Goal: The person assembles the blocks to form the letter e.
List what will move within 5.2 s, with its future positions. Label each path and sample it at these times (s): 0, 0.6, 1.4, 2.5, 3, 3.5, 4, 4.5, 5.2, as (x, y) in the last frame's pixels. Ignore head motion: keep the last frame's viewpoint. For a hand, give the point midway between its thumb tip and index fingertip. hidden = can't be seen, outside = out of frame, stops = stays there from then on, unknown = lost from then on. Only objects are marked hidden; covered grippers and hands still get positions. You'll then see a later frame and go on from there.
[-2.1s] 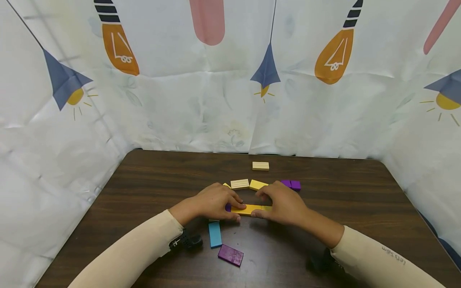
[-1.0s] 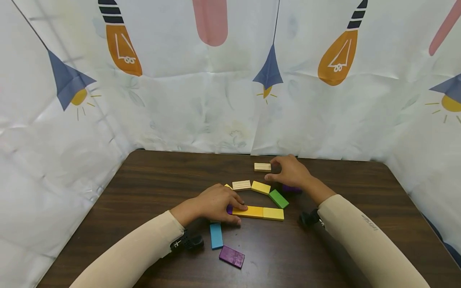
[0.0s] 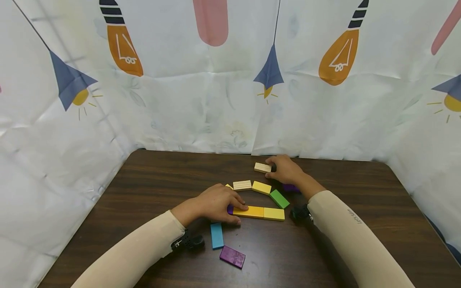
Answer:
plain wooden rectangular block: (263, 167) (269, 166) (274, 182) (269, 214) (268, 225) (265, 237) (261, 248) (259, 256) (259, 261)
right hand: (259, 169) (266, 170) (272, 187) (267, 219) (265, 230) (262, 243) (258, 254) (256, 264) (255, 269)

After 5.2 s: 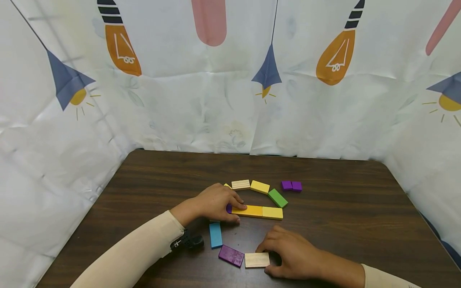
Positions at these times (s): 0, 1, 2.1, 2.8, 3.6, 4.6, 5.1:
small purple square block: (287, 185) (287, 185) (287, 185) (286, 185) (290, 195) (285, 224) (281, 238)
right hand: (254, 267) (263, 232) (281, 187) (280, 187) (283, 198) (277, 228) (273, 242)

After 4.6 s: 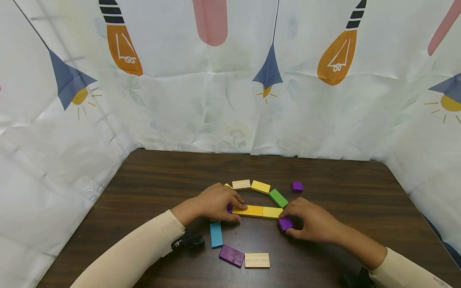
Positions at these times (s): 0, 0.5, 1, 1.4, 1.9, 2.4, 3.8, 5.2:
small purple square block: (286, 224) (282, 238) (278, 249) (277, 254) stops
small purple square block: (297, 186) (297, 186) (297, 186) (297, 186) (297, 186) (297, 186) (297, 186) (296, 200)
right hand: (277, 228) (273, 242) (269, 254) (268, 260) (266, 264) (269, 248) (290, 190) (289, 203)

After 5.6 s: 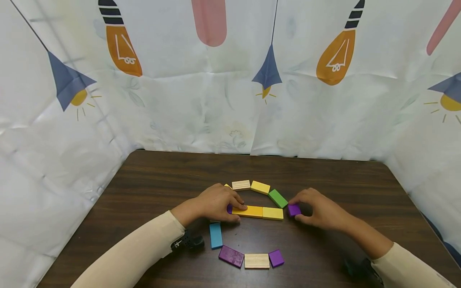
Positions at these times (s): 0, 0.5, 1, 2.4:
small purple square block: (294, 210) (292, 221) (290, 233) hidden
right hand: (287, 214) (284, 227) (283, 238) unknown

